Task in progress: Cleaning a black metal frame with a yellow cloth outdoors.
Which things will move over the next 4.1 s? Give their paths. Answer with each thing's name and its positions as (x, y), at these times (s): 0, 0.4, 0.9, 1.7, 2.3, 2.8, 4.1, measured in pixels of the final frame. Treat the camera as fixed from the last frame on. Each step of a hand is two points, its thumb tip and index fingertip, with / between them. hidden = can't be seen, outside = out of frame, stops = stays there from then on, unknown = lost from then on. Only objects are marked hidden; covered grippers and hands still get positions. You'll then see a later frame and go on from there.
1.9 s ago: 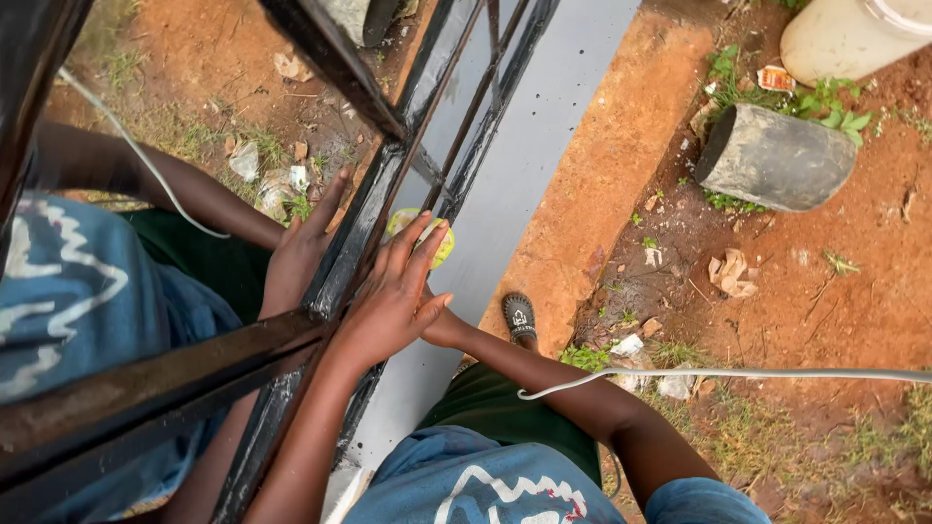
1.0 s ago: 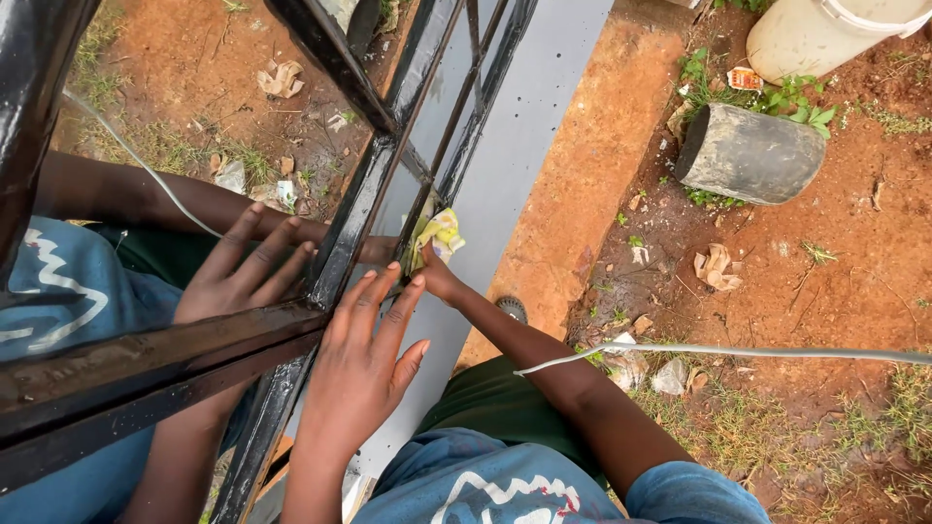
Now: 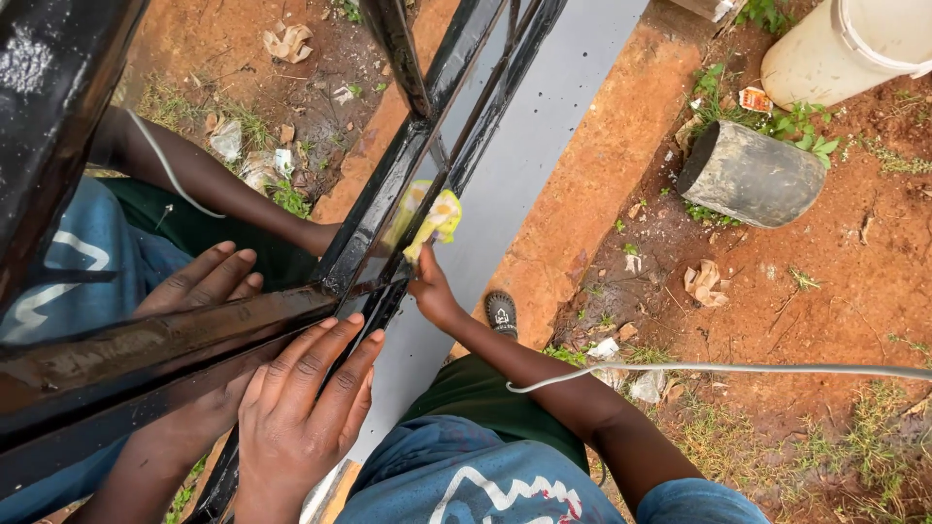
yellow patterned cloth: (438, 220) (462, 195) (458, 212) (419, 274) (462, 201) (453, 200) (520, 79)
left hand: (369, 370)/(376, 333) (357, 341)/(373, 324) (369, 344)/(377, 328) (376, 346)/(375, 330) (381, 342)/(381, 325) stops
right hand: (408, 291)/(407, 228) (430, 252)/(432, 195) (436, 248)/(430, 211) (419, 309)/(395, 280) (432, 273)/(446, 206) (444, 272)/(433, 218) (479, 116)/(505, 87)

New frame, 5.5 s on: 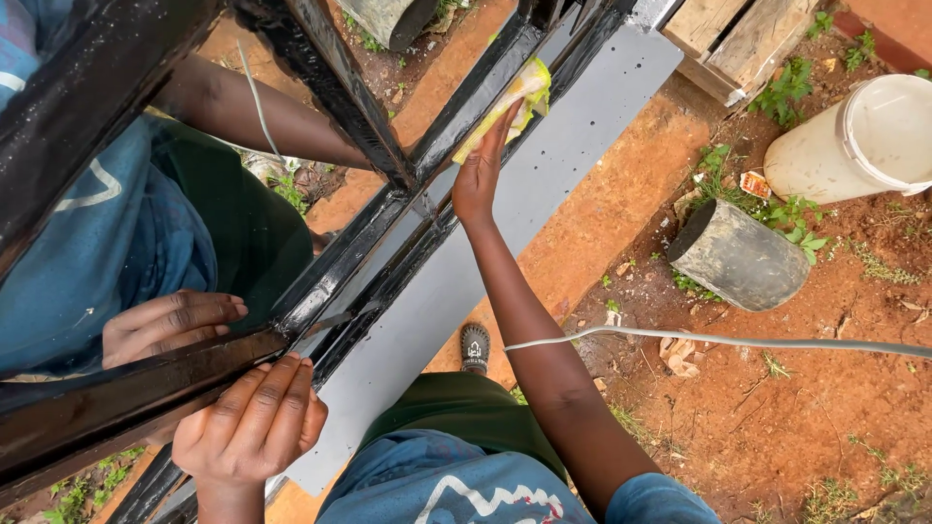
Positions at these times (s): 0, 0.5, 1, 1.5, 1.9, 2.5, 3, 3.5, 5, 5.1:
yellow patterned cloth: (514, 102) (487, 142) (451, 184) (473, 150) (448, 182) (417, 243) (394, 256) (464, 212) (479, 226) (520, 201)
left hand: (301, 381)/(303, 368) (291, 381)/(294, 365) (284, 382)/(287, 370) (290, 406)/(285, 382) (276, 384)/(270, 364) (281, 410)/(280, 382) (318, 388)/(329, 370) (385, 303)/(390, 283) (400, 275)/(403, 250) (413, 271)/(414, 244)
right hand: (477, 144)/(509, 104) (459, 172)/(487, 141) (422, 231)/(442, 190) (424, 204)/(452, 157) (414, 208)/(452, 172) (397, 262)/(408, 229) (392, 267)/(389, 240) (442, 240)/(456, 209) (499, 227)/(490, 216) (526, 217)/(523, 197)

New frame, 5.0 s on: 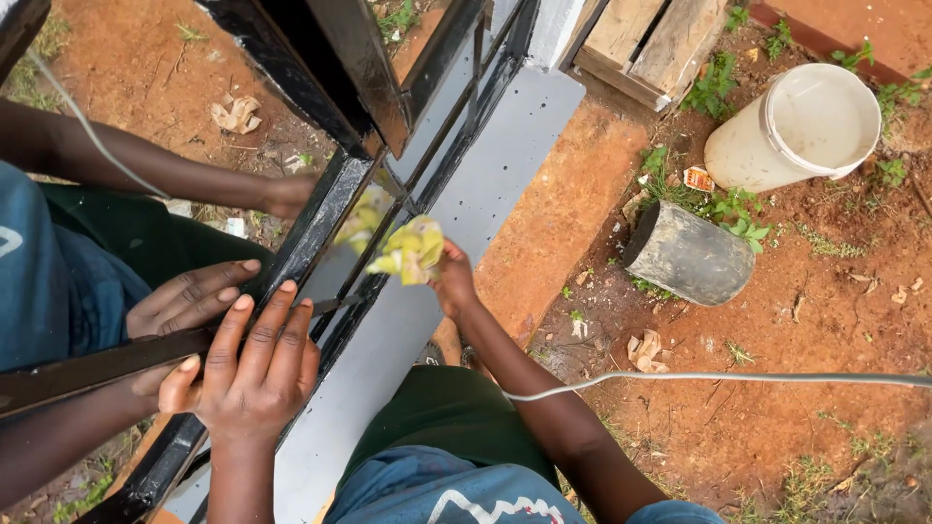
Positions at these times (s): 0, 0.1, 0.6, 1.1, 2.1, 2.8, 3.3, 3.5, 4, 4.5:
yellow patterned cloth: (411, 250) (448, 220) (491, 135) (483, 147) (466, 155) (454, 151) (439, 184) (466, 145) (458, 170) (467, 141)
left hand: (295, 329)/(297, 302) (305, 324)/(305, 296) (298, 342)/(294, 292) (282, 357)/(279, 302) (336, 305)/(336, 286) (466, 257)/(479, 220) (424, 216)/(428, 174) (417, 219)/(433, 175) (413, 219)/(425, 179) (424, 221)/(435, 176)
right hand: (431, 249)/(420, 239) (456, 235)/(449, 216) (471, 155)/(479, 146) (464, 153)/(474, 146) (445, 178)/(432, 156) (433, 211)/(419, 168) (404, 245)/(410, 210) (421, 198)/(441, 158) (425, 196)/(449, 156) (424, 189)/(443, 154)

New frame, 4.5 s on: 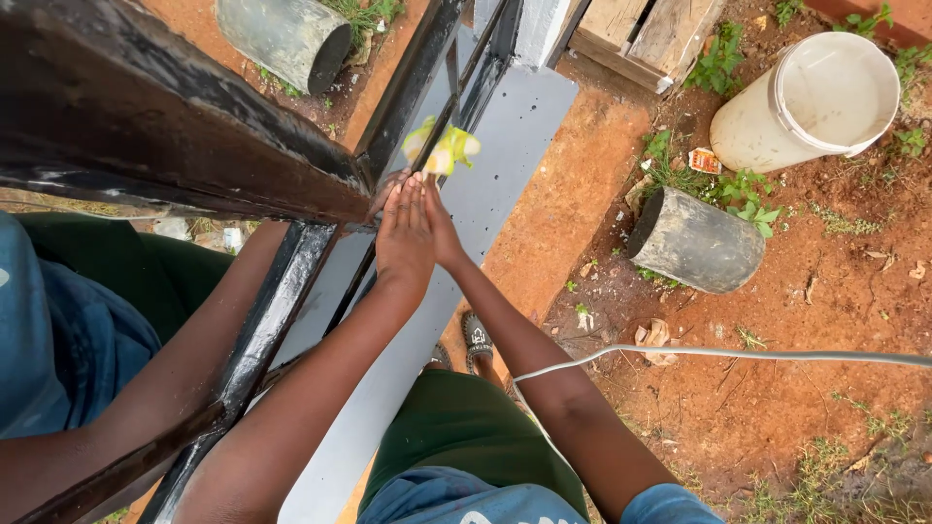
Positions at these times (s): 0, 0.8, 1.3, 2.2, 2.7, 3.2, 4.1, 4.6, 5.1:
yellow patterned cloth: (453, 150) (444, 191) (401, 207) (439, 129) (448, 132) (461, 125) (462, 110) (477, 90) (463, 91)
left hand: (409, 247)/(419, 196) (415, 235)/(420, 186) (425, 253)/(412, 220) (415, 140)/(422, 109) (427, 152)/(439, 116) (416, 141)/(452, 102) (429, 161)/(450, 125) (450, 155)/(454, 119) (446, 176)/(437, 147)
right hand: (410, 207)/(427, 166) (405, 215)/(425, 181) (379, 277)/(379, 256) (432, 209)/(424, 158) (414, 185)/(410, 167) (402, 170)/(420, 134) (442, 152)/(453, 113) (445, 129)/(464, 96) (444, 147)/(436, 107)

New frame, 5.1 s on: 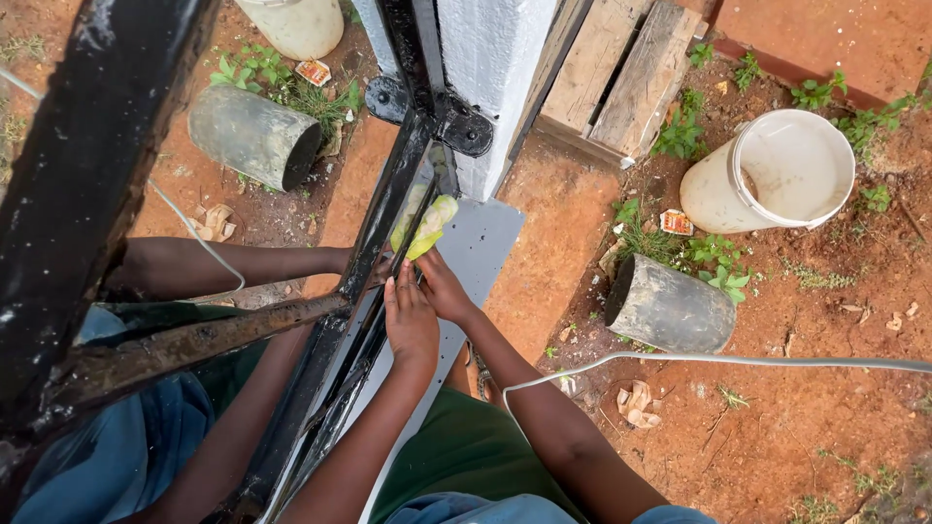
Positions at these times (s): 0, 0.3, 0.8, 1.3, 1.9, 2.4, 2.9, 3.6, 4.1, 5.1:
yellow patterned cloth: (430, 224) (443, 214) (451, 228) (435, 250) (433, 258) (436, 250) (427, 265) (442, 230) (442, 247) (452, 218)
left hand: (421, 304)/(410, 276) (419, 301)/(421, 258) (414, 304)/(435, 260) (399, 306)/(420, 276) (424, 339)/(413, 312) (434, 373)/(419, 336) (418, 395)/(394, 361) (423, 389)/(399, 358) (450, 430)/(431, 385) (413, 387)/(395, 346)
right hand: (416, 279)/(404, 244) (415, 256)/(419, 225) (427, 262)/(440, 234) (411, 286)/(418, 268) (414, 298)/(416, 260) (435, 303)/(427, 256) (437, 321)/(416, 277) (444, 283)/(426, 237) (442, 306)/(421, 278) (440, 274)/(446, 225)

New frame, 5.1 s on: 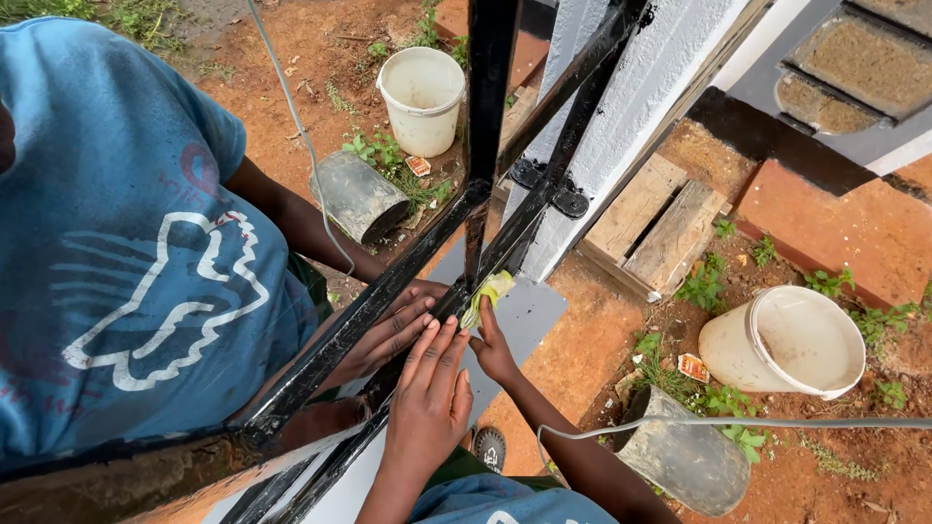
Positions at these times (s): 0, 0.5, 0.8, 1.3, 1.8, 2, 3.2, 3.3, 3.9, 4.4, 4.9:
yellow patterned cloth: (491, 293) (480, 302) (532, 285) (586, 200) (584, 190) (580, 187) (586, 200) (581, 200) (550, 273) (547, 308) (528, 329)
right hand: (468, 337)/(484, 297) (469, 305)/(477, 289) (540, 278)/(542, 271) (561, 228)/(557, 218) (558, 213)/(569, 189) (566, 211)/(565, 190) (560, 224)/(573, 199) (564, 225)/(572, 200) (561, 244)/(570, 239) (591, 309)/(569, 291) (574, 317)/(546, 298)

